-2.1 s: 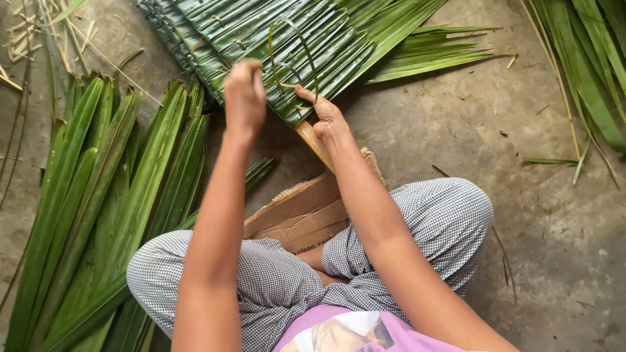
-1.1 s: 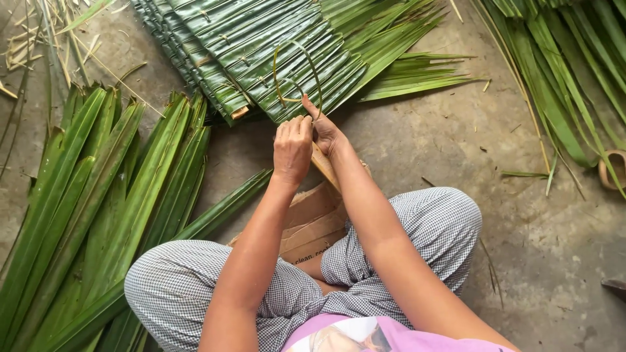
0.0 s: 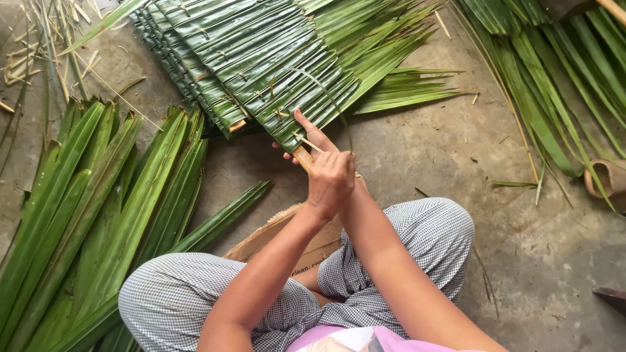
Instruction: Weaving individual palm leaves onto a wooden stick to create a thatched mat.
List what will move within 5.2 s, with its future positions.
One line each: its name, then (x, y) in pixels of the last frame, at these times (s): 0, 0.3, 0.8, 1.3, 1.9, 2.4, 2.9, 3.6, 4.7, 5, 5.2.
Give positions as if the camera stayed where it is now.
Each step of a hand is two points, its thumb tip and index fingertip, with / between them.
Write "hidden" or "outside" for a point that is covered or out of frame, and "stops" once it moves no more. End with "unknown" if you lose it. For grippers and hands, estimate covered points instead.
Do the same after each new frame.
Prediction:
thatched palm mat on wooden stick: (269, 73) (267, 76) (280, 84) (278, 81) (283, 94) (283, 119) (290, 109) (281, 117) stops
thin stitching strip: (321, 86) (321, 80) (340, 90) (351, 98) (336, 135) stops
long dark green palm leaves: (108, 315) (108, 315) (108, 315) (108, 315) (108, 315) (108, 315) (108, 315) (108, 315) (85, 279) (88, 286) (88, 292)
left hand: (353, 156)/(352, 158) (324, 146)/(330, 131) (344, 154)/(356, 156) (354, 166)/(365, 170) (310, 197)/(301, 175) (171, 185)/(176, 180) (181, 195)/(178, 187) (194, 211)/(197, 209) (153, 200)/(143, 201) (169, 203)/(145, 189) (170, 206)/(146, 188)
right hand: (302, 116)/(290, 143) (303, 109)/(287, 137) (303, 98)/(281, 124) (299, 99)/(288, 122) (325, 126)/(310, 146) (329, 192)/(325, 181) (325, 177)/(323, 165) (330, 153)/(335, 142) (331, 171)/(330, 162) (327, 170)/(326, 162) (326, 170)/(325, 162)

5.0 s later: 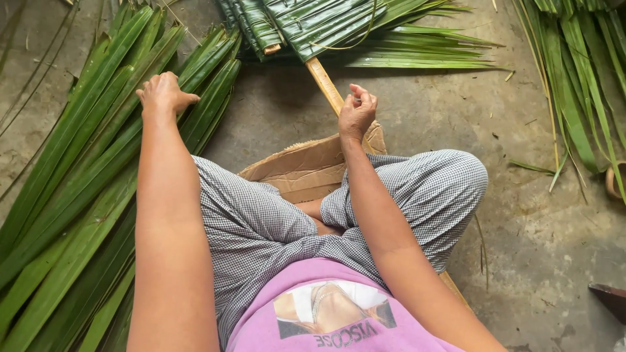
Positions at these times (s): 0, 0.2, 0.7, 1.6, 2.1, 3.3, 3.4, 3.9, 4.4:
long dark green palm leaves: (112, 152) (111, 157) (110, 145) (150, 124) (131, 131) (162, 137) (163, 136) (173, 131) (217, 117)
left hand: (196, 99)/(176, 83) (195, 103)/(177, 83) (188, 94)/(162, 74) (259, 82)/(256, 92) (238, 90)/(233, 96) (275, 100)/(280, 89) (278, 99)/(283, 87) (284, 92)/(286, 80) (307, 101)/(300, 62)
right hand: (349, 97)/(350, 86) (348, 97)/(349, 87) (350, 100)/(350, 88) (283, 80)/(279, 79) (267, 101)/(260, 100) (293, 94)/(290, 105) (296, 92)/(292, 104) (306, 90)/(301, 92) (376, 42)/(370, 45)

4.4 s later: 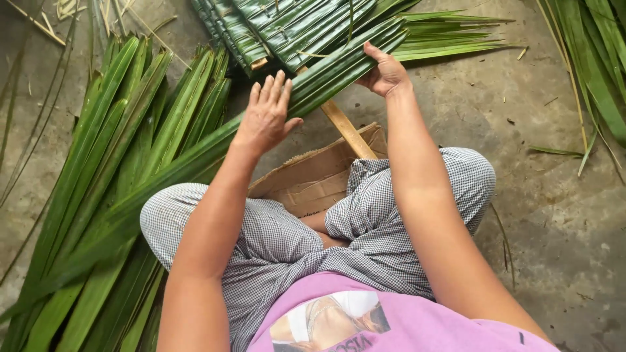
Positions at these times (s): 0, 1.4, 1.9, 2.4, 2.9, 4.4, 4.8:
long dark green palm leaves: (210, 152) (228, 131) (230, 137) (240, 142) (236, 125) (358, 46) (370, 43)
left hand: (300, 119)/(286, 80) (310, 104)/(294, 76) (278, 95)/(273, 95) (313, 73)/(294, 91) (303, 74)/(297, 84) (299, 79)/(296, 82) (298, 83)/(297, 83)
right hand: (366, 44)/(360, 47) (311, 59)/(316, 69) (308, 63)/(313, 72) (307, 69)/(312, 77) (302, 67)/(312, 87) (420, 27)/(380, 30) (415, 12)/(427, 3)

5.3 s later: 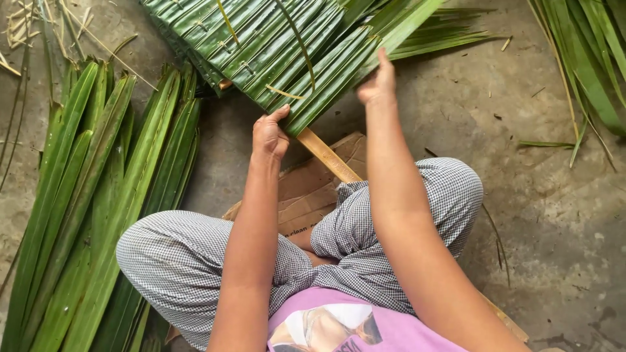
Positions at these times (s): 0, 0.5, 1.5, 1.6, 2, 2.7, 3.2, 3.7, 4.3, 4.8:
long dark green palm leaves: (357, 57) (356, 54) (355, 62) (360, 65) (360, 67) (371, 76) (355, 56) (360, 54) (362, 61) (364, 47)
left hand: (284, 109)/(282, 107) (284, 109)/(278, 112) (279, 106)/(284, 111) (270, 108)/(284, 117) (266, 115)/(279, 107) (268, 107)/(273, 101) (262, 115)/(271, 102) (278, 129)/(314, 126) stops
right hand: (381, 44)/(376, 63) (340, 62)/(342, 76) (336, 65)/(338, 70) (336, 68)/(337, 74) (336, 73)/(338, 75) (340, 75)/(348, 83) (337, 58)/(337, 78) (335, 55)/(332, 63) (341, 61)/(342, 76) (336, 54)/(335, 67)

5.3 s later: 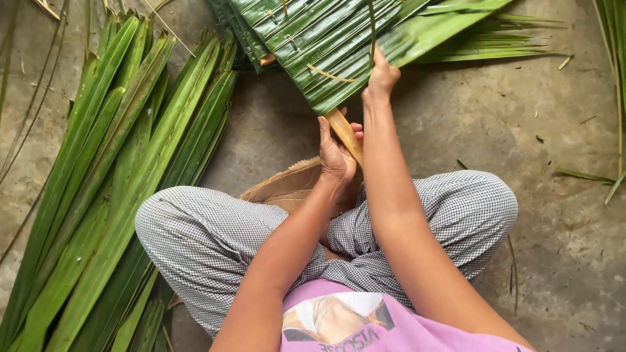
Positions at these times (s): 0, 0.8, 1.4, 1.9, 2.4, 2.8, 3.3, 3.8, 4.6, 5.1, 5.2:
long dark green palm leaves: (403, 44) (406, 48) (408, 49) (408, 50) (408, 46) (405, 40) (401, 43) (394, 51) stops
left hand: (317, 118)/(343, 109) (304, 103)/(328, 95) (301, 98)/(320, 89) (300, 95)/(323, 93) (298, 93)/(323, 94) (296, 92)/(323, 94) (299, 94)/(316, 91) (305, 81)/(309, 100) (288, 70)/(273, 66) (280, 7)/(279, 8) (282, 4)/(282, 7)
right hand: (377, 46)/(373, 49) (381, 48)/(377, 59) (381, 52)/(374, 61) (377, 51)/(375, 54) (375, 50)/(373, 53) (371, 41)/(368, 48) (372, 42)/(367, 52) (355, 53)/(349, 64) (334, 71)/(338, 78) (331, 70)/(329, 77) (331, 71)/(329, 81)

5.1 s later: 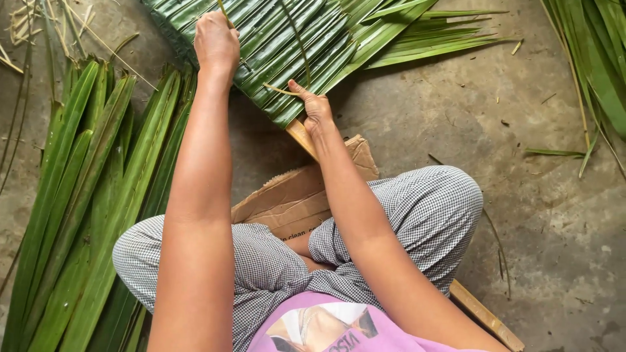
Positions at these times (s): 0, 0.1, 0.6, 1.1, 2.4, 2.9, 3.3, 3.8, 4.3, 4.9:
thatched palm mat on wooden stick: (269, 54) (271, 53) (275, 57) (278, 57) (275, 57) (273, 52) (278, 47) (274, 42) stops
thin stitching strip: (296, 34) (298, 33) (278, 45) (267, 96) (299, 79) (304, 95) (327, 39) (324, 62) (300, 88) (325, 73)
long dark green palm leaves: (347, 61) (350, 59) (351, 58) (351, 63) (349, 61) (350, 58) (355, 52) (356, 44) stops
left hand: (231, 30)/(230, 31) (233, 27)/(233, 30) (254, 82)/(256, 81) (268, 90)/(268, 91) (272, 89)/(270, 97) (278, 94)/(271, 94) (275, 101)/(277, 98) (283, 120)/(277, 115) (259, 113)/(257, 109) (283, 119)/(283, 122)
right hand: (290, 83)/(291, 90) (290, 85)/(293, 93) (294, 84)/(295, 85) (297, 84)/(297, 90) (295, 86)/(294, 88) (295, 78)/(304, 84) (295, 69)/(297, 78) (296, 63)/(296, 73) (295, 72)/(297, 81) (294, 67)/(298, 79)

